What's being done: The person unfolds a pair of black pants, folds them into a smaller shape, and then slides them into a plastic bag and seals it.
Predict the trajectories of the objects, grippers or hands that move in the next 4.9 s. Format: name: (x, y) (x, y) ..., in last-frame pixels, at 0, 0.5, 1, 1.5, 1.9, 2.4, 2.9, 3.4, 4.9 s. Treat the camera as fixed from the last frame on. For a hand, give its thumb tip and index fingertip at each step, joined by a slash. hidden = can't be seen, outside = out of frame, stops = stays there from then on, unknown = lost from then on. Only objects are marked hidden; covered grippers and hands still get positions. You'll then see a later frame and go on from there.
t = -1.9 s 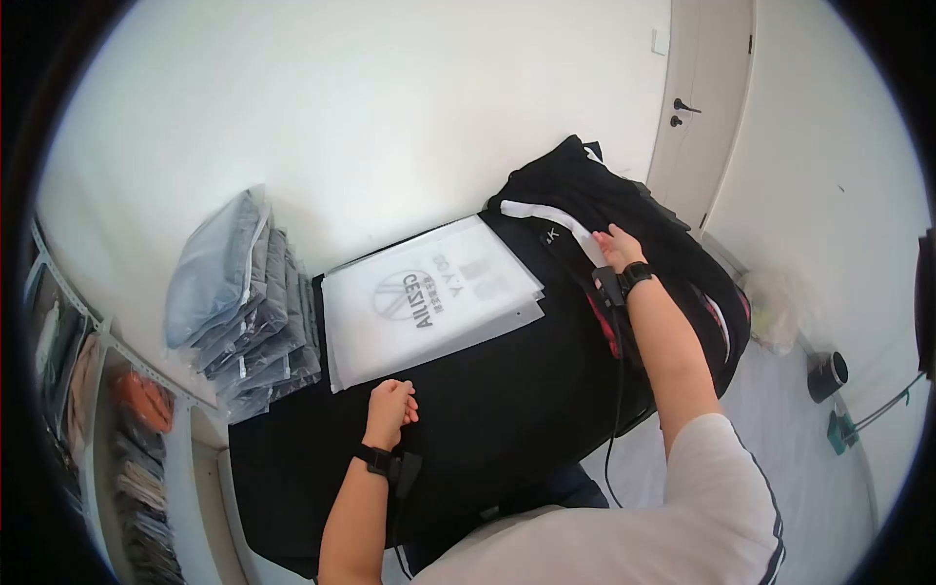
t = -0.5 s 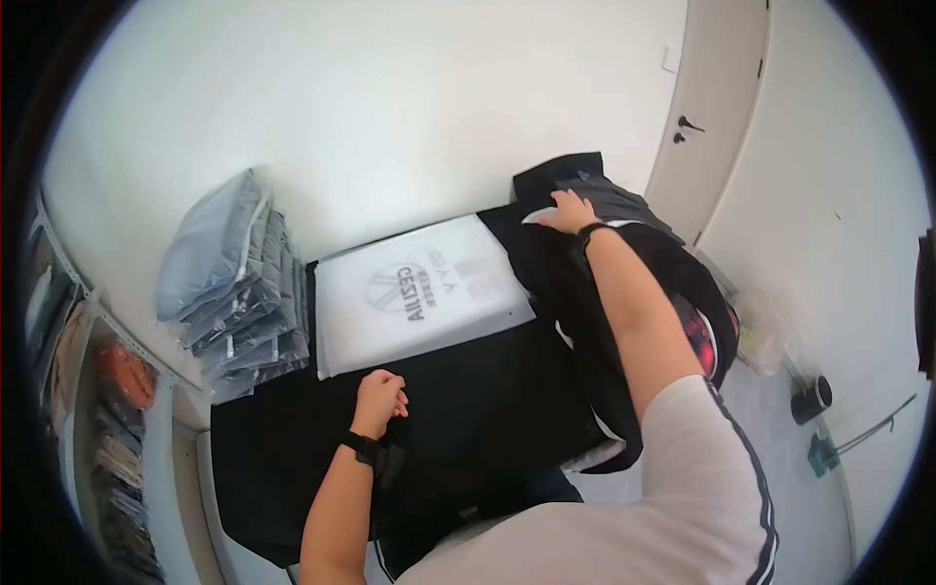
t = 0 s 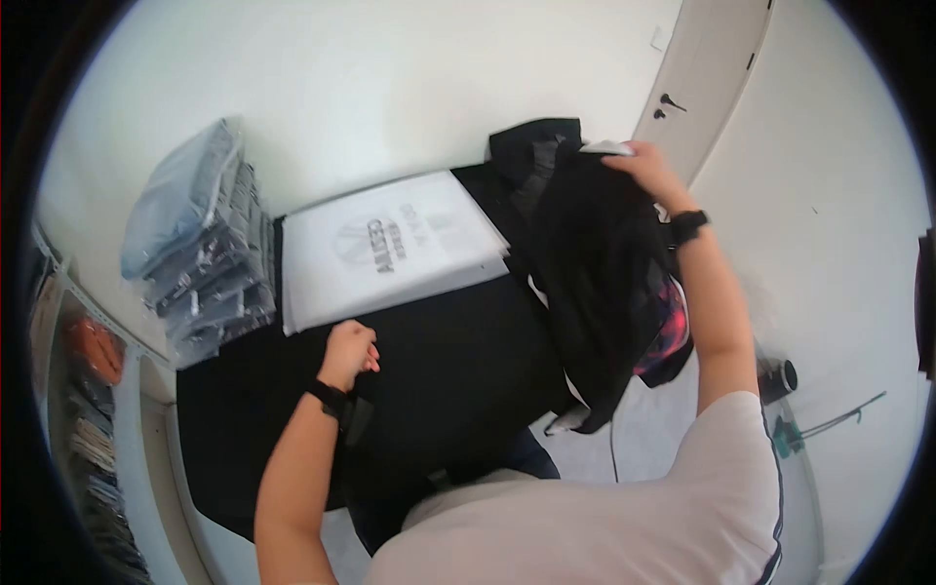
black pants with white side stripes: (600, 271) (629, 354) (708, 397) (741, 451) (707, 459) (700, 465) (718, 444) (724, 423) (730, 428)
left hand: (370, 333)/(373, 340) (537, 317)/(556, 279) (642, 316)/(643, 289) (752, 344)/(755, 335) (725, 348)/(729, 333) (704, 337)/(708, 327) (668, 362)/(666, 328) (711, 305)/(714, 273) (760, 379)/(748, 350)
right hand: (606, 159)/(612, 162) (730, 388)/(729, 364) (838, 399)/(834, 378) (821, 470)/(845, 432) (769, 488)/(770, 458) (752, 502)/(752, 488) (814, 419)/(823, 423) (820, 421)/(818, 406) (751, 432)/(768, 420)

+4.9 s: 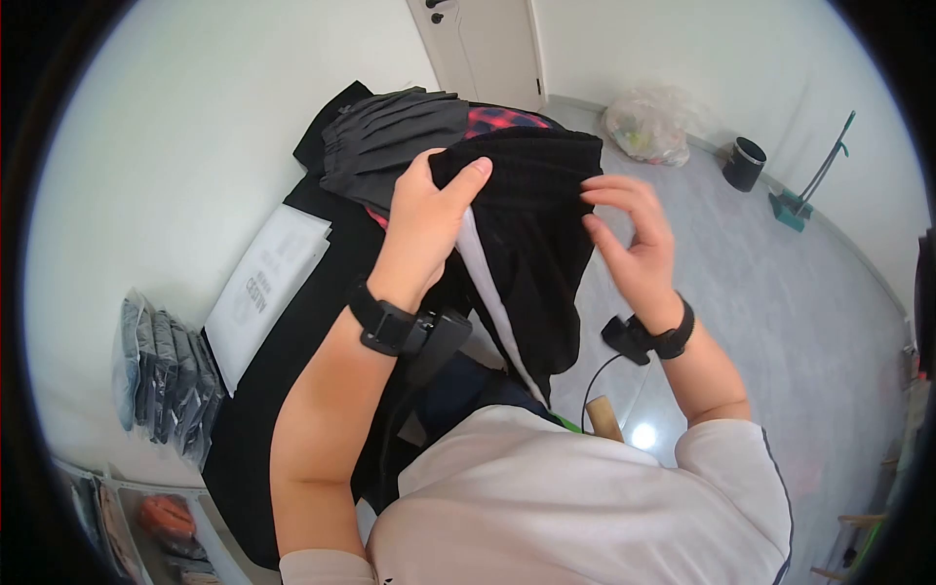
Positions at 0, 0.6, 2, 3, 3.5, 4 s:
black pants with white side stripes: (524, 241) (538, 262) (507, 298) (483, 258) (496, 265) (512, 271)
left hand: (489, 164)/(474, 149) (481, 176)/(463, 156) (486, 262)/(499, 186) (446, 167)/(464, 121) (373, 186)/(388, 126) (367, 185)/(376, 138)
right hand: (587, 226)/(583, 196) (622, 197)/(638, 194) (489, 249)/(496, 224) (552, 363)/(548, 322) (589, 292)/(576, 266) (607, 306)/(599, 265)

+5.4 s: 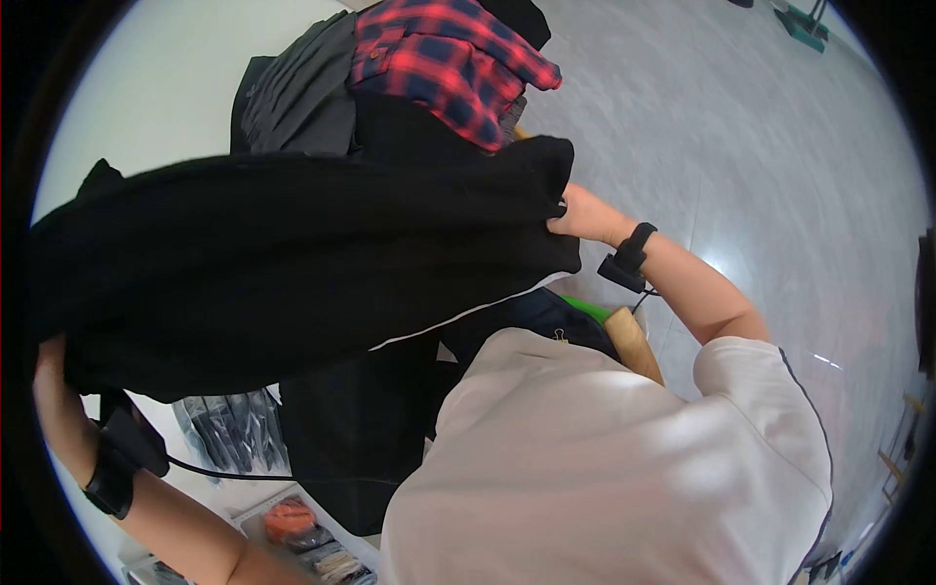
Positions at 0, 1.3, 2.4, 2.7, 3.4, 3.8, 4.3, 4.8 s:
black pants with white side stripes: (314, 263) (299, 453) (293, 391) (305, 381) (313, 366) (392, 309) (315, 324) (300, 272)
left hand: (57, 332)/(49, 324) (255, 554)/(242, 541) (326, 518)/(303, 504) (340, 522)/(316, 502) (320, 466)/(304, 457) (324, 464)/(312, 453) (275, 406)/(261, 390) (217, 318)/(207, 298)
right hand: (548, 224)/(524, 187) (508, 39)/(476, 26) (304, 48)/(281, 61) (402, 39)/(364, 54) (307, 14)/(321, 14) (353, 32)/(381, 33) (327, 59)/(337, 51) (322, 96)/(297, 97)

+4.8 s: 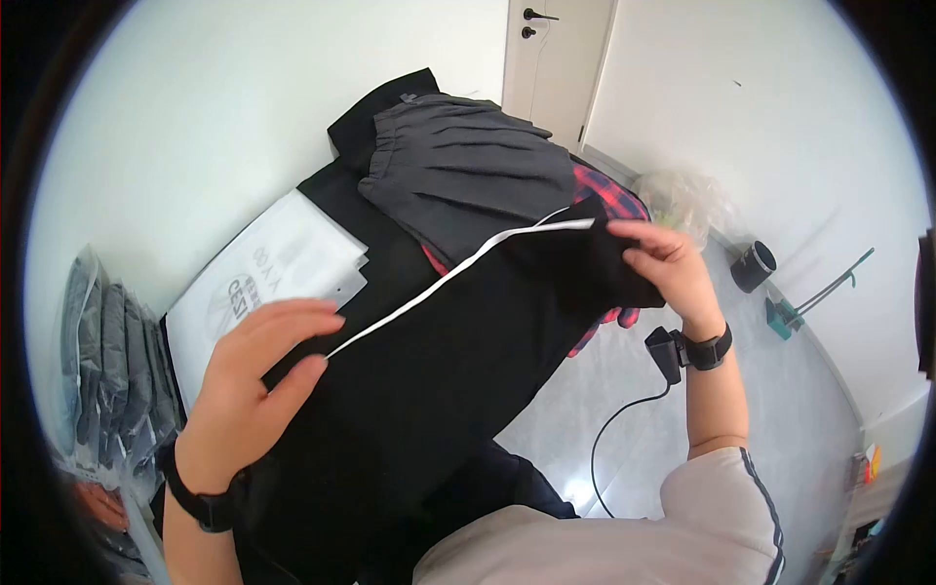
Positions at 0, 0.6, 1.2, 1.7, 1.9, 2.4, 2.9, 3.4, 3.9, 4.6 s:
black pants with white side stripes: (417, 373) (484, 326) (547, 289) (550, 280) (550, 280) (513, 303) (496, 310) (457, 335) (352, 436) (323, 455)
left hand: (315, 367)/(331, 326) (520, 210)/(526, 207) (582, 214)/(583, 210) (570, 196)/(591, 175) (563, 210)/(582, 197) (531, 187)/(527, 186) (412, 306)/(403, 304) (358, 318)/(351, 288) (216, 538)/(187, 508) (248, 571)/(198, 528)
right hand: (630, 261)/(611, 233) (610, 248)/(627, 244) (630, 271)/(643, 261) (618, 239)/(632, 236) (625, 249)/(639, 245) (617, 238)/(620, 239) (588, 202)/(587, 193) (579, 198)/(587, 193) (582, 179)/(580, 186) (541, 154)/(543, 160)

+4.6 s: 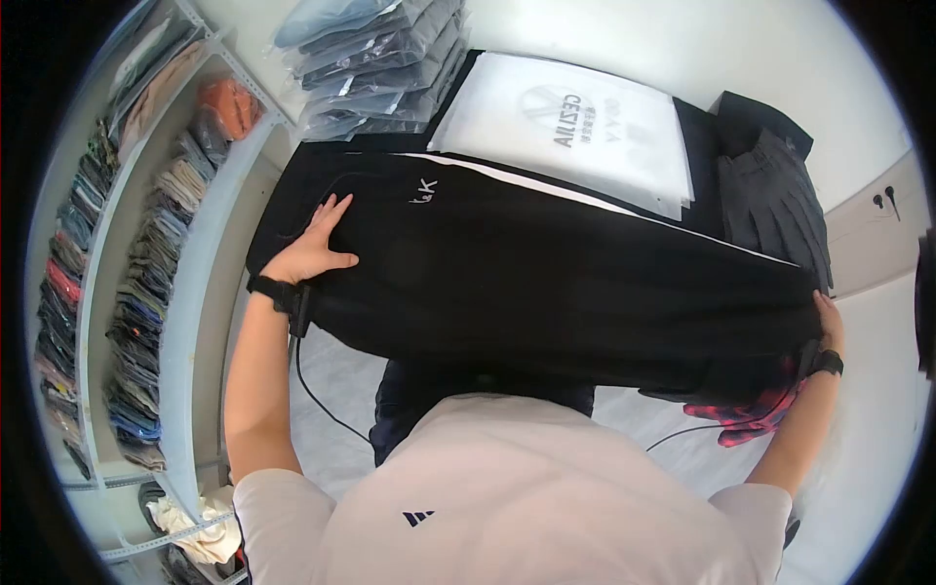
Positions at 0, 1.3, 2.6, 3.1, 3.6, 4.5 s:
black pants with white side stripes: (534, 271) (462, 256) (498, 279) (476, 267) (481, 258) (456, 249)
left hand: (352, 267)/(352, 199) (416, 356)/(448, 333) (416, 349)/(449, 342) (402, 334)/(441, 309) (397, 250)/(395, 245) (281, 269)/(284, 240)
right hand: (818, 290)/(812, 293) (447, 160)/(457, 150) (649, 271)/(671, 238) (522, 346)/(502, 306) (568, 303)/(577, 294) (481, 265)/(511, 273)

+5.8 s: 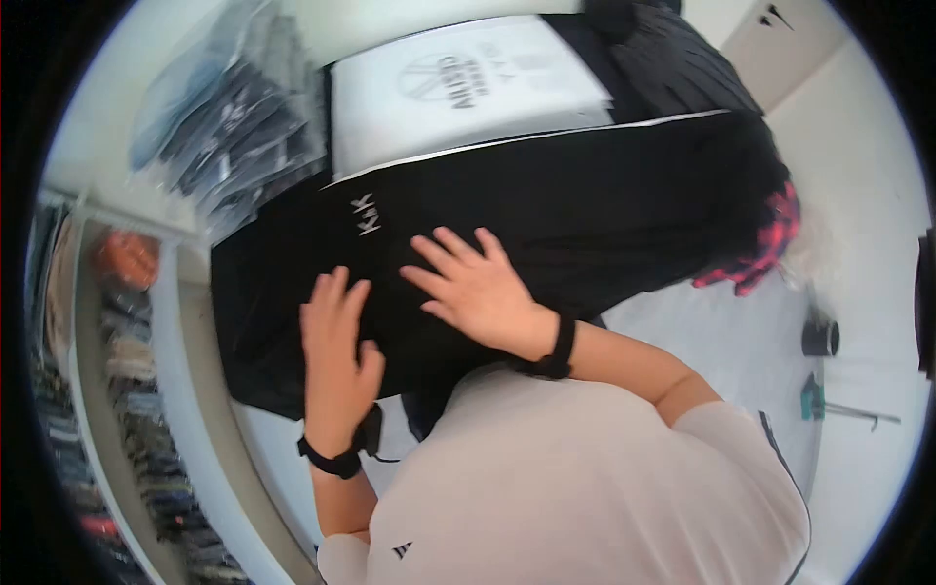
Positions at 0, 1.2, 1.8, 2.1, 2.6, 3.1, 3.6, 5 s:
black pants with white side stripes: (490, 241) (520, 241) (524, 234) (532, 237) (522, 239) (525, 235) (591, 207) (587, 209)
right hand: (431, 307)/(411, 269) (779, 146)/(775, 155) (782, 147)/(765, 146) (731, 153)/(734, 132) (643, 231)/(626, 187) (633, 238)/(629, 194) (717, 207)/(724, 192) (684, 222)/(686, 206)

